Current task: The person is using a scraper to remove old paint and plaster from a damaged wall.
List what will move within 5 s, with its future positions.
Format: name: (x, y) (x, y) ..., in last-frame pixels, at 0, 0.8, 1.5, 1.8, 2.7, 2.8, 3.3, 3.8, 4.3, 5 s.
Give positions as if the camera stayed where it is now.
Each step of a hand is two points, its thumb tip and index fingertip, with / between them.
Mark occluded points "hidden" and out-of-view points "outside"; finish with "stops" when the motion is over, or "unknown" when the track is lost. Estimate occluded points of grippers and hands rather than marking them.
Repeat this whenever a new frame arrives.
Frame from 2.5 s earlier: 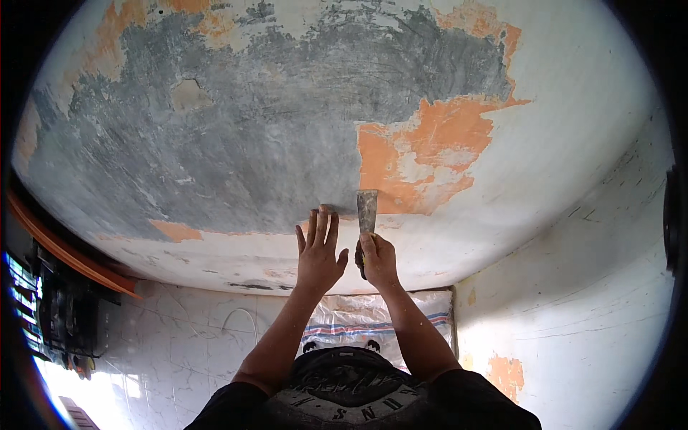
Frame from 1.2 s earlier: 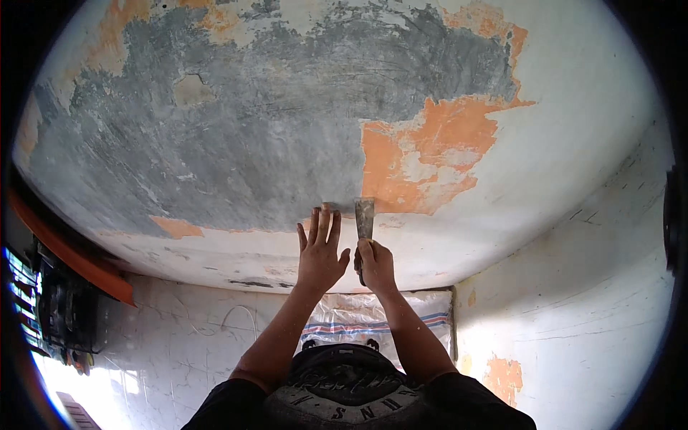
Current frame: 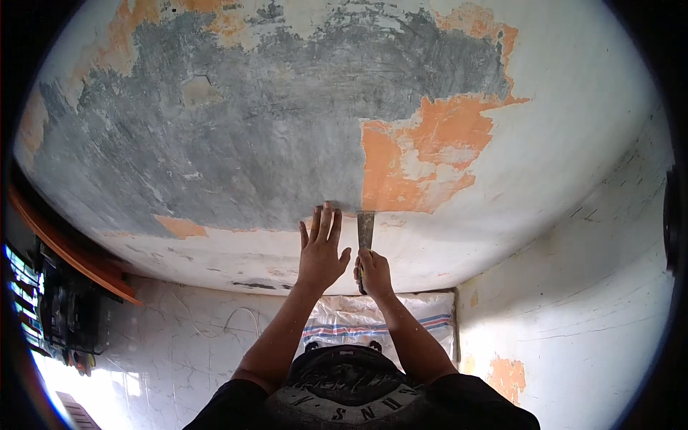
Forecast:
metal paint scraper with black and yellow handle: (364, 244) (369, 219) (372, 227) (368, 231) (373, 211) (373, 218) (362, 225) (365, 237) (361, 230) (363, 244)
left hand: (347, 249)/(337, 210) (347, 247)/(337, 208) (344, 248)/(336, 210) (346, 248)/(337, 211) (346, 245)/(338, 210) (346, 245)/(337, 212) (366, 251)/(359, 235) (368, 254)/(366, 260) (366, 243)/(366, 251) (367, 253)/(367, 265)
right hand: (362, 248)/(357, 264) (367, 225)/(363, 244) (369, 233)/(364, 251) (366, 237)/(361, 255) (370, 221)/(365, 239) (368, 226)/(364, 242) (366, 224)/(378, 227) (384, 191)/(378, 172) (383, 191)/(374, 172) (394, 207)/(385, 188)

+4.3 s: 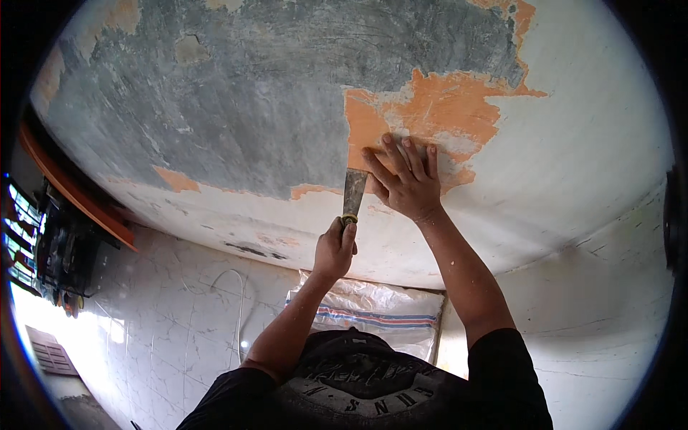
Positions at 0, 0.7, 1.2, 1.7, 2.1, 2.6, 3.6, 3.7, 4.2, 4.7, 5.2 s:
metal paint scraper with black and yellow handle: (350, 211) (351, 226) (348, 227) (346, 225) (350, 227) (340, 225) (349, 221) (355, 215) stops
left hand: (352, 225)/(352, 233) (352, 235)/(351, 248) (349, 233)/(349, 244) (348, 231)/(349, 244) (351, 235)/(352, 250) (342, 233)/(343, 246) (349, 229)/(347, 242) (355, 226)/(353, 239) (358, 223)/(359, 238) stops
right hand: (375, 173)/(367, 150) (387, 193)/(380, 170) (397, 200)/(386, 177) (393, 197)/(382, 176) unknown

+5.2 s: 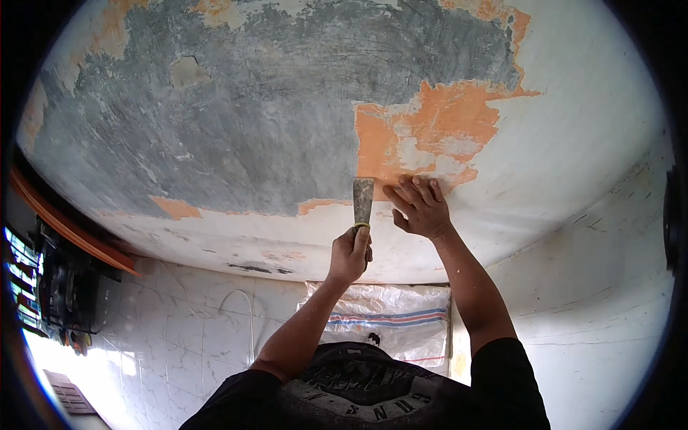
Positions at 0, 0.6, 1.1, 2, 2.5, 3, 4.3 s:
metal paint scraper with black and yellow handle: (362, 218) (363, 215) (362, 219) (361, 202) (361, 216) (362, 216) (357, 234)
left hand: (364, 228)/(367, 243) (366, 225)/(369, 241) (364, 229)/(368, 245) (364, 214)/(365, 229) (364, 227)/(367, 242) (364, 228)/(369, 241) (362, 239)/(366, 252)

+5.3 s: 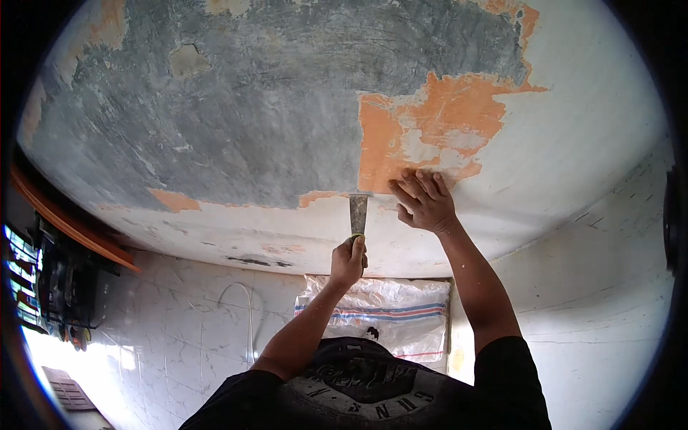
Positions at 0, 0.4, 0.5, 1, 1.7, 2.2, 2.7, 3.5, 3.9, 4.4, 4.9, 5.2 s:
metal paint scraper with black and yellow handle: (358, 229) (363, 227) (362, 228) (366, 199) (361, 224) (361, 226) (361, 219) (356, 230) (361, 219) (365, 208) (366, 215) (363, 226)
left hand: (361, 235)/(365, 249) (366, 232)/(370, 247) (366, 236)/(370, 252) (366, 207)/(370, 223) (363, 230)/(368, 243) (363, 231)/(368, 247) (364, 227)/(367, 243) (361, 235)/(363, 249) (364, 226)/(368, 242) (367, 218)/(371, 233) (367, 224)/(371, 242) (365, 231)/(370, 248)

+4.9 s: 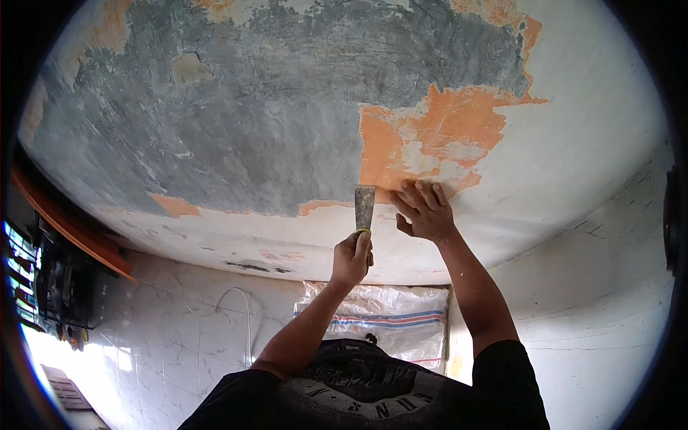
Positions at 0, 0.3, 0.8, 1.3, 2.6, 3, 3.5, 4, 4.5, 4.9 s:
metal paint scraper with black and yellow handle: (363, 224) (360, 234) (356, 235) (357, 237) (357, 232) (358, 237) (361, 223) (364, 210) (361, 228) (354, 238)
left hand: (364, 233)/(369, 250) (362, 239)/(367, 256) (360, 241)/(364, 254) (361, 243)/(365, 257) (359, 239)/(363, 255) (360, 241)/(365, 259) (363, 233)/(367, 248) (367, 221)/(371, 235) (363, 235)/(366, 252) (357, 242)/(362, 255)

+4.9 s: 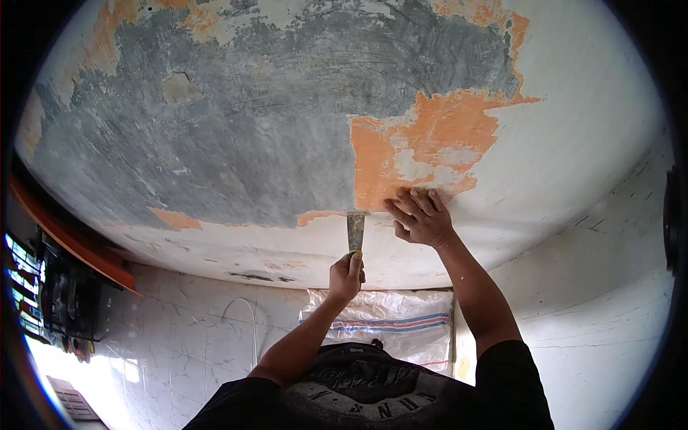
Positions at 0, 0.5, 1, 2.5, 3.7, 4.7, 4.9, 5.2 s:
metal paint scraper with black and yellow handle: (355, 246) (356, 244) (361, 230) (361, 238) (360, 228) (359, 245) (358, 247) (369, 227)
left hand: (358, 250)/(364, 262) (360, 249)/(365, 261) (364, 238)/(369, 253) (361, 243)/(366, 259) (362, 236)/(366, 250) (336, 220)/(334, 211) (332, 224)/(334, 199) (334, 228)/(337, 199)
right hand: (398, 217)/(386, 199) (399, 218)/(386, 200) (400, 218)/(387, 200) (399, 217)/(386, 200) (399, 218)/(387, 199) (359, 263)/(356, 258) (355, 261)/(352, 265) (366, 239)/(361, 245)

